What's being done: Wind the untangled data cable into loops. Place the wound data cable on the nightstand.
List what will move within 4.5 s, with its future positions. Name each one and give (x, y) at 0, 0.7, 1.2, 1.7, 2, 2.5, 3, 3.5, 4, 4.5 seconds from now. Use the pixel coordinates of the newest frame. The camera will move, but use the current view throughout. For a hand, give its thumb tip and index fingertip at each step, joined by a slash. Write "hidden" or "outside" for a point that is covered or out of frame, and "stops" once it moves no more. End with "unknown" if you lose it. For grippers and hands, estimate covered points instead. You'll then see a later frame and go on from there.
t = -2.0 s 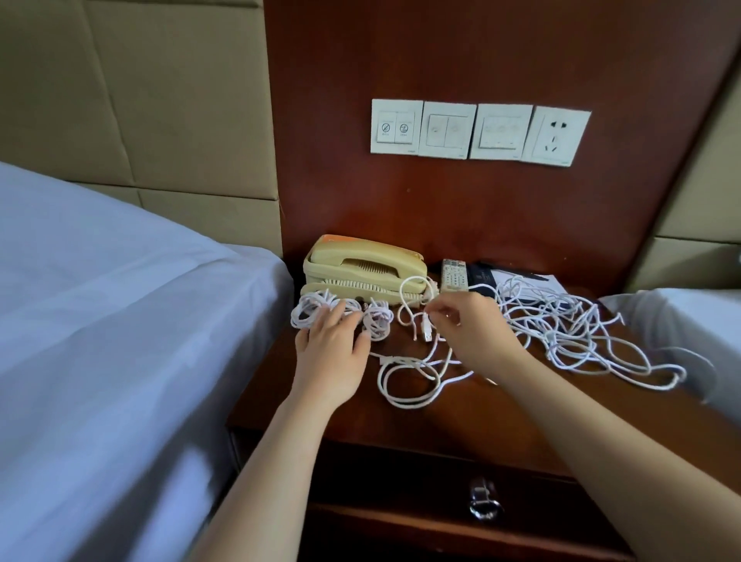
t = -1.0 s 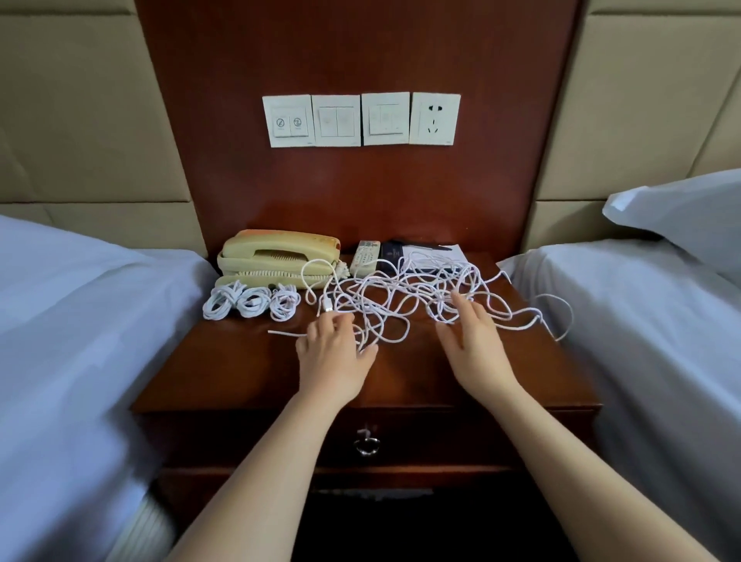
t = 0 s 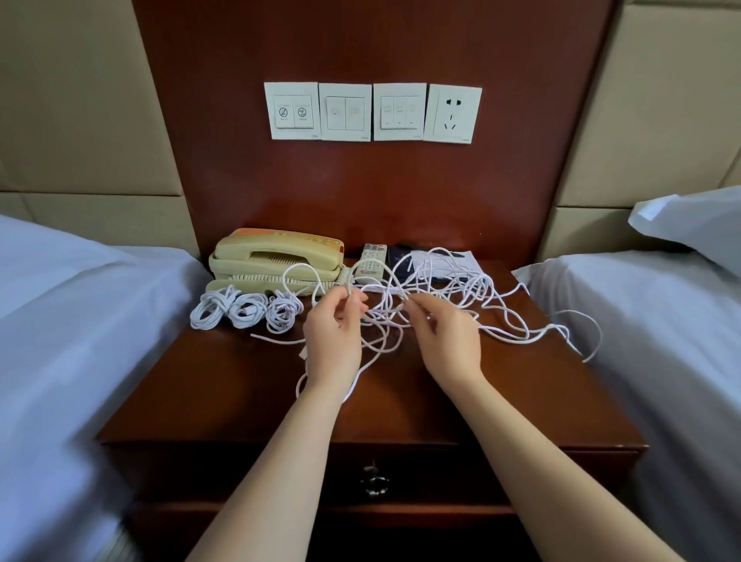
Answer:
off-white data cable: (373, 299) (376, 310) (400, 346) (369, 321) (366, 319) (407, 331) (415, 310) (367, 370) (395, 359) (421, 361)
left hand: (351, 293)/(366, 305) (368, 303)/(352, 328) (412, 347)/(408, 360) (342, 283)/(351, 316) (362, 286)/(335, 323) (391, 298)/(366, 336) (400, 311)/(378, 350) (339, 284)/(350, 311) (402, 349)/(405, 381) (441, 333)/(408, 387)
right hand: (408, 300)/(404, 302) (498, 314)/(491, 319) (422, 344)/(426, 360) (470, 306)/(467, 325) (508, 310)/(498, 315) (414, 370)/(381, 374) (444, 318)/(441, 350) (372, 382)/(390, 399) (407, 336)/(424, 352) (425, 300)/(446, 340)

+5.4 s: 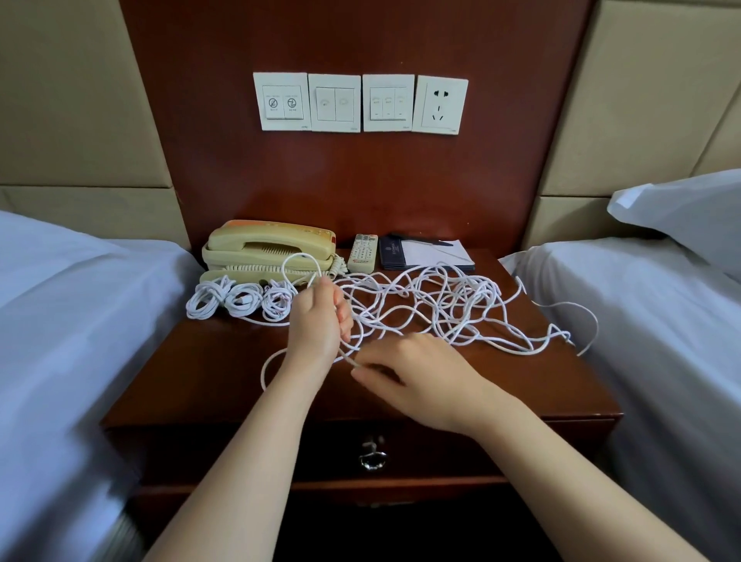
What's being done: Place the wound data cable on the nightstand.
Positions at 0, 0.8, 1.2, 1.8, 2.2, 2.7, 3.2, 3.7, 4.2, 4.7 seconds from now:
off-white data cable: (345, 353) (381, 303) (373, 332) (418, 309) (432, 287) (378, 273) (398, 215) (455, 191) (422, 223) (436, 191)
tangled bunch of white cables: (440, 301) (440, 301) (440, 301) (440, 301) (440, 301) (440, 301) (459, 324) (453, 306) (391, 318) (414, 328)
left hand: (326, 277)/(336, 304) (382, 283)/(377, 325) (336, 269)/(355, 291) (403, 278)/(416, 334) (427, 287)/(408, 332) (333, 270)/(345, 297) (435, 249)/(437, 267) (453, 229)/(444, 241) (366, 260)/(359, 267) (470, 198)/(470, 245)
right hand: (348, 364)/(371, 377) (399, 300)/(426, 339) (383, 349)/(403, 368) (418, 317)/(419, 330) (446, 294)/(463, 311) (499, 293)/(508, 315) (453, 237)/(457, 269) (458, 145)/(466, 175) (517, 163)/(511, 184) (487, 163)/(464, 175)

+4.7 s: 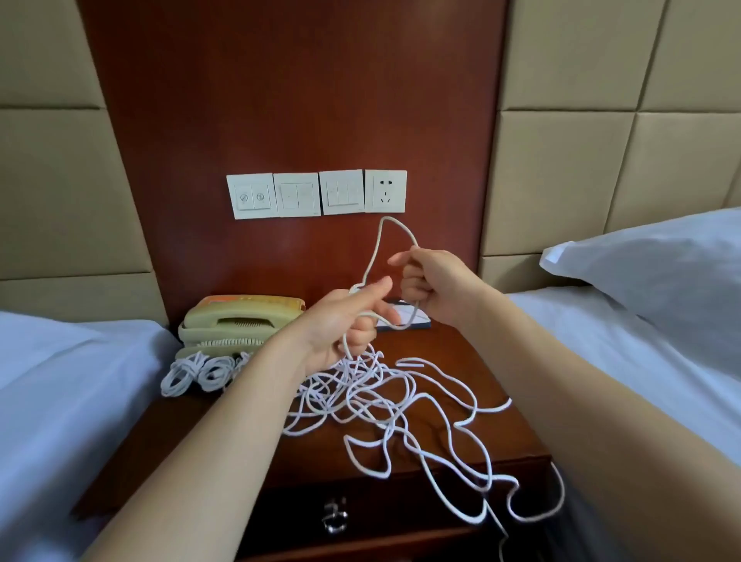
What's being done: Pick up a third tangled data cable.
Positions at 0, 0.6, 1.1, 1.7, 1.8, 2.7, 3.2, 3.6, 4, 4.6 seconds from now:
off-white data cable: (368, 278) (350, 372) (362, 387) (368, 376) (372, 369) (319, 316) (333, 307) (377, 313) (340, 395) (359, 407)
tangled bunch of white cables: (359, 394) (359, 394) (357, 392) (367, 385) (372, 380) (356, 348) (347, 360) stops
left hand: (392, 285)/(396, 321) (355, 385)/(352, 407) (368, 399)/(364, 419) (373, 387)/(366, 405) (378, 380)/(371, 396) (329, 336)/(326, 345) (330, 352)/(348, 378) (318, 381)/(329, 423) (341, 387)/(338, 426) (370, 380)/(368, 429)
right hand: (411, 250)/(391, 263) (431, 500)/(461, 425) (467, 435)/(476, 426) (467, 381)/(498, 404) (462, 354)/(481, 374) (390, 306)/(398, 303) (374, 329)/(380, 307) (390, 368)/(421, 326) (380, 395)/(365, 358) (378, 368)/(398, 403)

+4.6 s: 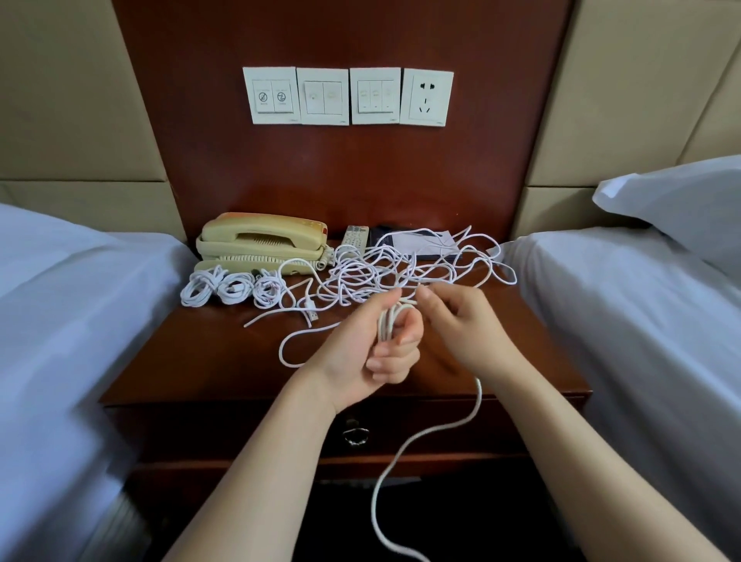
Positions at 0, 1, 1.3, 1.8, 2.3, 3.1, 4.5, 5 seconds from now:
off-white data cable: (391, 321) (371, 349) (400, 343) (389, 326) (402, 344) (401, 309) (382, 319) (418, 346)
left hand: (407, 292)/(403, 341) (349, 277)/(370, 310) (411, 303)/(412, 359) (394, 292)/(375, 349) (397, 284)/(384, 342) (373, 285)/(410, 312) (350, 292)/(349, 327) (407, 303)/(404, 339)
right hand: (413, 284)/(432, 322) (378, 340)/(397, 371) (398, 314)/(422, 328) (404, 317)/(409, 348) (404, 311)/(412, 340) (426, 291)/(423, 333) (380, 347)/(378, 355) (412, 312)/(444, 335)

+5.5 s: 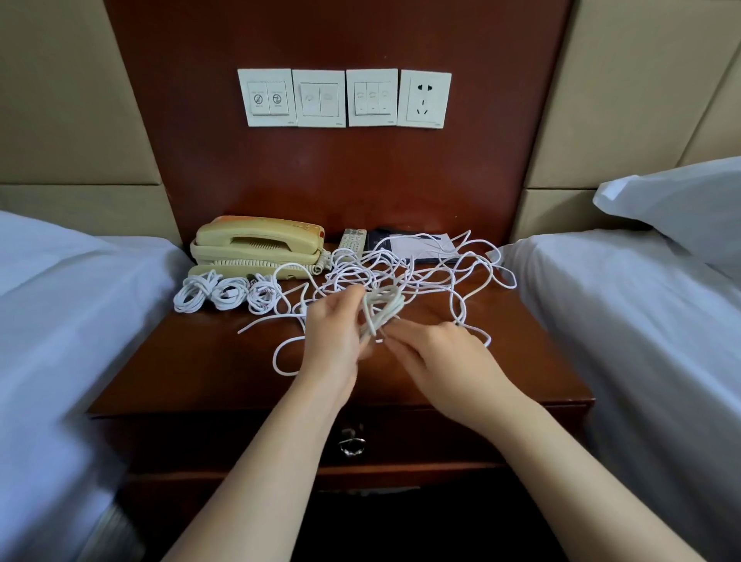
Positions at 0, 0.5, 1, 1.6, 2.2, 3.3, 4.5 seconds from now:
off-white data cable: (381, 311) (368, 312) (404, 336) (351, 307) (382, 325) (394, 332) (399, 327)
left hand: (364, 288)/(368, 313) (338, 284)/(325, 307) (396, 303)/(393, 336) (319, 286)/(325, 314) (362, 294)/(369, 317) (385, 308)/(398, 317) (382, 304)/(404, 316)
right hand: (382, 335)/(383, 343) (372, 335)/(386, 353) (406, 295)/(430, 330) (372, 366)/(382, 369) (396, 309)/(407, 323) (396, 306)/(402, 315) (405, 322)/(396, 321)

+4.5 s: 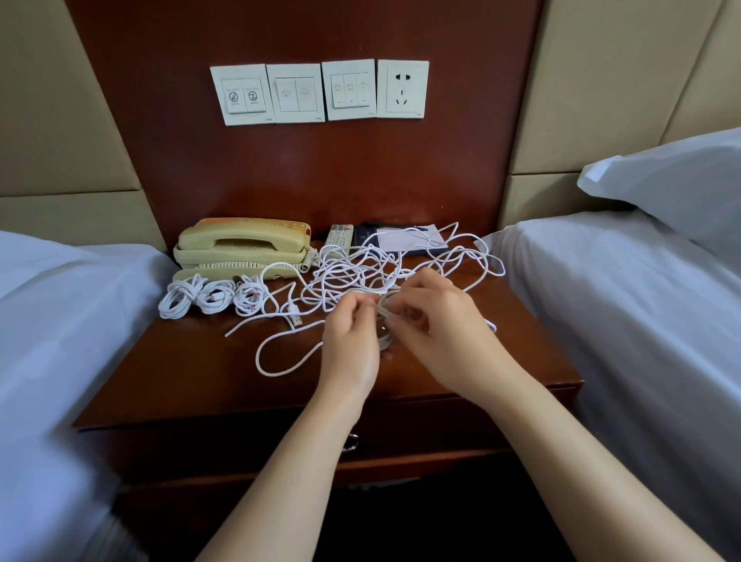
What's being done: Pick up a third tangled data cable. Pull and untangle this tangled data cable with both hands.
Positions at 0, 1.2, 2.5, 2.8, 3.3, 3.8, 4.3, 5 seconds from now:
off-white data cable: (384, 321) (362, 313) (375, 314) (387, 320) (405, 331) (393, 322) (401, 339) (401, 323)
left hand: (367, 298)/(389, 309) (350, 297)/(377, 309) (371, 280)/(375, 309) (368, 275)/(379, 313) (395, 299)/(407, 323) (382, 293)/(406, 310) (399, 309)/(404, 330) (400, 298)/(408, 309)
right hand: (390, 315)/(381, 315) (387, 310)/(373, 321) (403, 296)/(402, 306) (405, 306)/(403, 312) (407, 303)/(408, 313) (413, 308)/(406, 298) (418, 322)/(410, 324) (421, 306)/(412, 305)

